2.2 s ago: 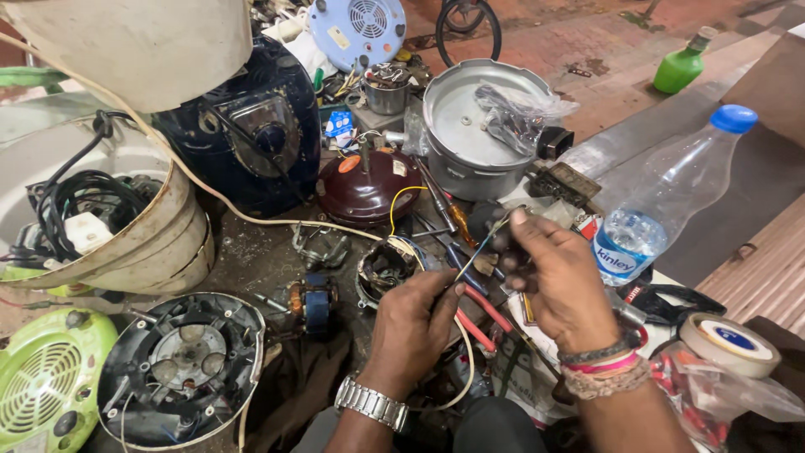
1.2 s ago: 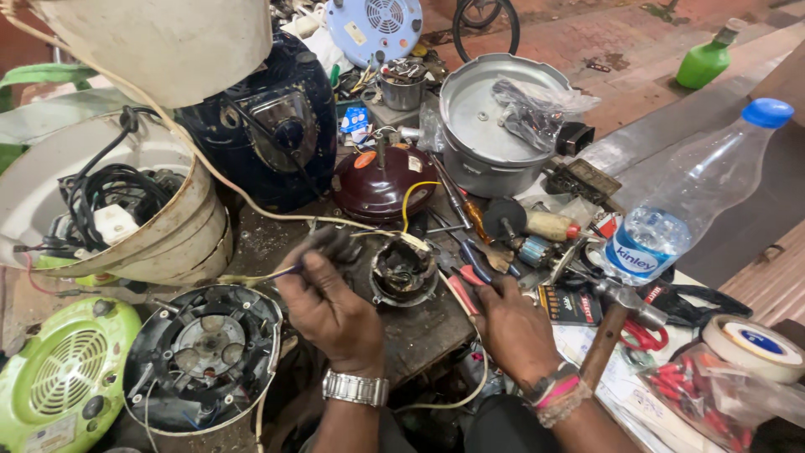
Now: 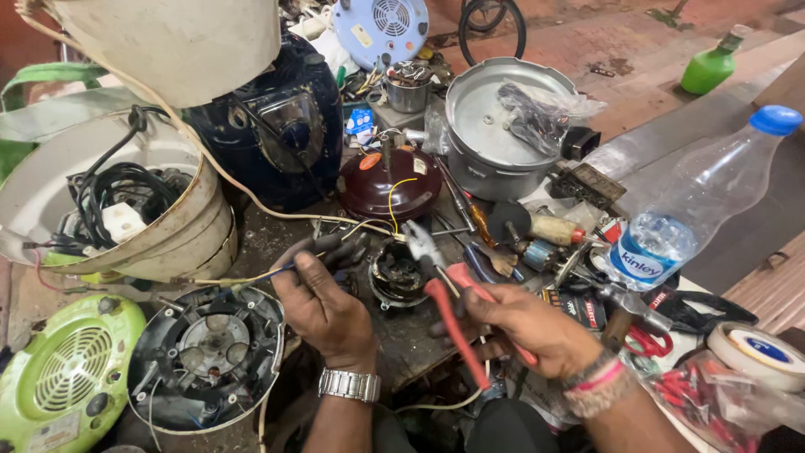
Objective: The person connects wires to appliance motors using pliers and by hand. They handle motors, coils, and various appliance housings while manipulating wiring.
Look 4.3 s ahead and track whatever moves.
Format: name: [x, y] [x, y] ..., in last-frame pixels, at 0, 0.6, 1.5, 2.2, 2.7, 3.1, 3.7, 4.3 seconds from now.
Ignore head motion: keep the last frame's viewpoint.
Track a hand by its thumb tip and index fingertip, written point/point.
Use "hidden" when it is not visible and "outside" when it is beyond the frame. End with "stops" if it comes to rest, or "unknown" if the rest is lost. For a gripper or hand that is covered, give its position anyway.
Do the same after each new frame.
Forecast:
red-handled pliers: [450, 284] [419, 266] [421, 270] [418, 268] [478, 267] [465, 259] stops
short blue wire with cream sleeve: [264, 276] [273, 276] [270, 272] [262, 286] [269, 262] [373, 232] [433, 258] [459, 246]
left hand: [303, 254]/[310, 243] [316, 261]/[328, 249] [311, 261]/[330, 258] [300, 267]/[311, 257] [309, 250]/[316, 239] [397, 247]/[409, 241] [436, 288]/[434, 275] [439, 275]/[438, 256]
right hand: [468, 297]/[449, 302] [443, 256]/[426, 276] [440, 257]/[413, 275] [426, 275]/[409, 278] [480, 314]/[495, 269] [462, 270]/[447, 262] [461, 260]/[444, 246] [460, 268]/[464, 249]

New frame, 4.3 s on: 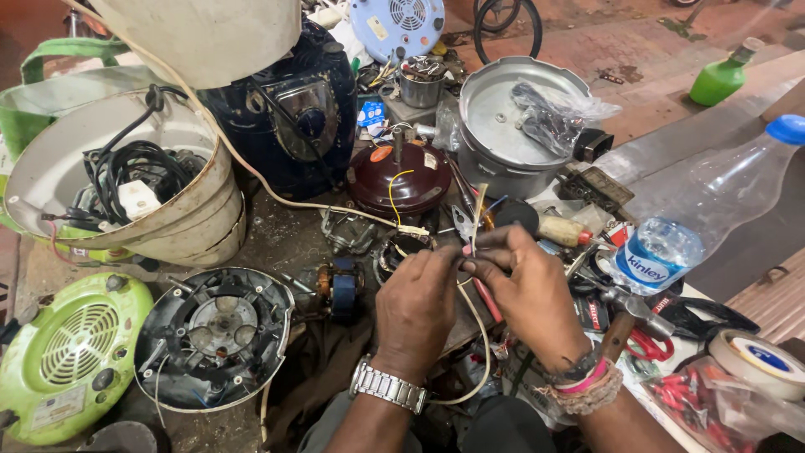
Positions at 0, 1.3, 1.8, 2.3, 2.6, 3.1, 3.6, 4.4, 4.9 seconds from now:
short blue wire with cream sleeve: [473, 242] [441, 248] [445, 263] [439, 270] [452, 272] [267, 339] hidden hidden hidden
motor stator with yellow lead: [401, 254] [401, 254] [401, 254] [401, 254] [401, 254] [401, 254] [404, 256] [407, 258] [423, 259]
left hand: [452, 268]/[453, 250] [432, 248]/[433, 247] [431, 251]/[437, 254] [416, 244]/[419, 252] [427, 253]/[430, 257] [478, 279]/[472, 275] [421, 256]/[412, 245] [384, 256]/[379, 244] [448, 279]/[387, 209]
right hand: [472, 263]/[477, 244] [472, 287]/[476, 251] [461, 282]/[458, 254] [477, 313]/[472, 298] [485, 305]/[479, 289] [299, 326]/[296, 317] [327, 305]/[317, 289] [430, 255]/[437, 253] [450, 292]/[452, 282]

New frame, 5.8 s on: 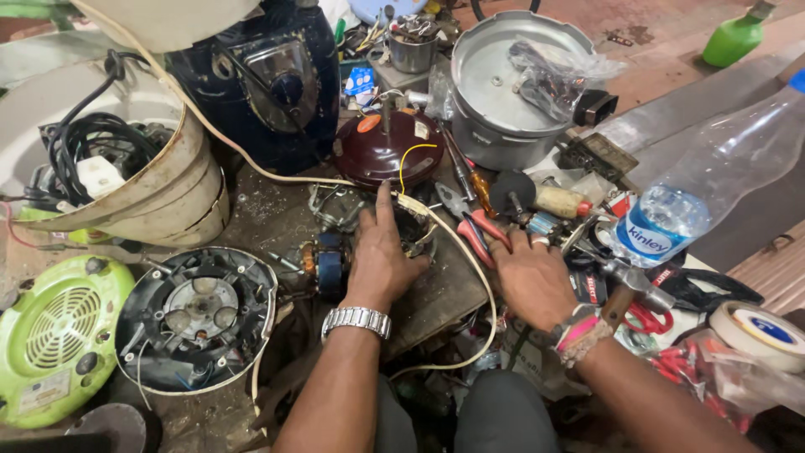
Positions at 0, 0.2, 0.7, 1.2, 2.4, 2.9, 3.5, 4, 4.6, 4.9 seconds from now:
red-handled pliers: [475, 229] [479, 230] [500, 267] [516, 239] [477, 214] stops
motor stator with yellow lead: [411, 228] [412, 228] [408, 222] [393, 216] [391, 221] [406, 225] [420, 236] [422, 248] [410, 246] [410, 246]
round metal motor end bracket: [425, 249] [425, 249] [421, 235] [413, 229] [460, 256] [531, 94] [521, 99] stops
left hand: [426, 267]/[377, 180] [430, 267]/[381, 180] [432, 248]/[377, 187] [425, 238]/[366, 201] [427, 238]/[354, 191] [437, 251]/[372, 192] [449, 273]/[388, 186] [433, 243]/[388, 206] [372, 254]/[302, 214] [368, 254]/[303, 210]
right hand: [504, 268]/[498, 239] [496, 269]/[502, 236] [519, 292]/[498, 300] [513, 290]/[510, 267] [465, 291]/[474, 256] [533, 128]/[557, 108] [449, 245]/[432, 215] [434, 272]/[429, 238] [420, 261]/[452, 228] [466, 225]/[467, 213]

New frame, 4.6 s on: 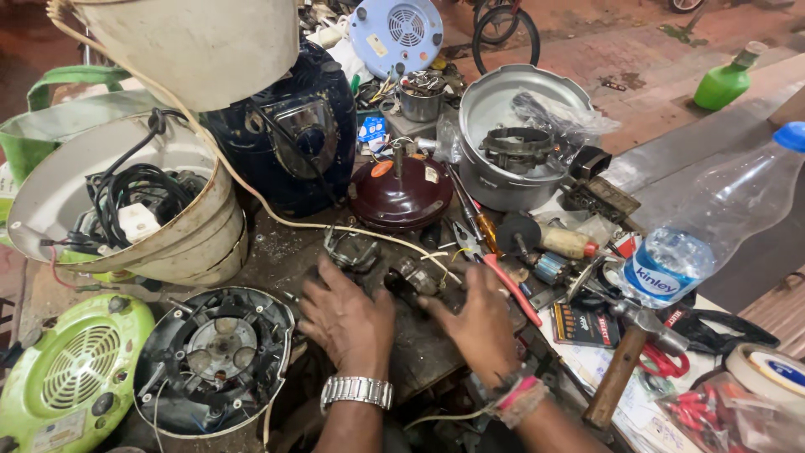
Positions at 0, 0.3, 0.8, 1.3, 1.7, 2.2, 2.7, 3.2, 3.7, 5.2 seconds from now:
red-handled pliers: [493, 267] [493, 267] [493, 267] [493, 267] [493, 267] [493, 267] [493, 267] [493, 267] [493, 267] [465, 299]
left hand: [377, 290]/[310, 252] [373, 290]/[311, 248] [439, 302]/[412, 247] [432, 301]/[405, 243] [438, 312]/[402, 243] [434, 306]/[399, 246] [440, 284]/[403, 252] [419, 263]/[396, 261] [438, 283]/[413, 253] [393, 253]/[401, 249]
right hand: [424, 297]/[454, 264] [466, 261]/[467, 250] [449, 269]/[438, 256] [477, 320]/[471, 311] [470, 276]/[471, 255] [471, 261]/[470, 242] [481, 269]/[475, 262] [461, 307]/[456, 297] [492, 257]/[491, 243] [497, 340]/[491, 297]

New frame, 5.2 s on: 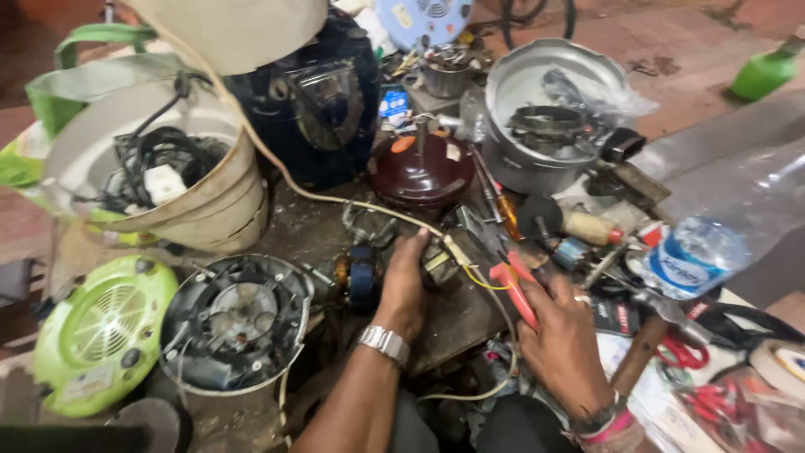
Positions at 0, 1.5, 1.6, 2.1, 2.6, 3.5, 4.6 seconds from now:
red-handled pliers: [507, 271] [529, 291] [529, 284] [539, 256] stops
motor stator with yellow lead: [436, 263] [438, 256] [439, 254] [443, 260] [451, 269] [457, 282] [449, 266]
left hand: [424, 227]/[430, 224] [414, 220]/[431, 221] [416, 221]/[431, 222] [423, 226]/[439, 226] [435, 225]/[460, 241] [449, 234]/[476, 257] [440, 222]/[402, 231]
right hand: [526, 319]/[522, 276] [533, 344]/[530, 292] [526, 334]/[526, 287] [477, 279]/[482, 262] [472, 277]/[475, 250] [505, 214]/[492, 217] [483, 262]/[480, 263]

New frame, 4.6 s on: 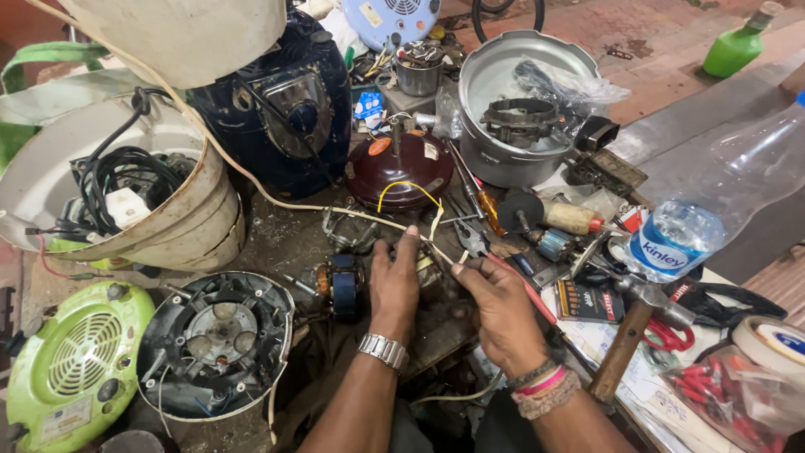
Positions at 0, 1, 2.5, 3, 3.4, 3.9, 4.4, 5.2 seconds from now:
red-handled pliers: [493, 262] [493, 262] hidden [485, 268] [491, 285] [543, 274] [512, 339] [490, 318]
motor stator with yellow lead: [426, 274] [423, 277] [431, 282] [432, 274] [429, 274] [440, 272] [439, 272] [448, 272]
left hand: [413, 230]/[378, 241] [404, 234]/[390, 245] [451, 275]/[444, 260] [423, 243]/[423, 245] [414, 241]/[413, 247] [423, 243]/[421, 242] [441, 254]/[441, 251] [441, 253]/[441, 247]
right hand: [458, 269]/[455, 270] [465, 266]/[459, 261] [448, 255]/[443, 249] [501, 308]/[510, 273] [499, 289]/[516, 266] [555, 309]/[537, 287] [534, 414]/[494, 361] [487, 376]/[463, 330]

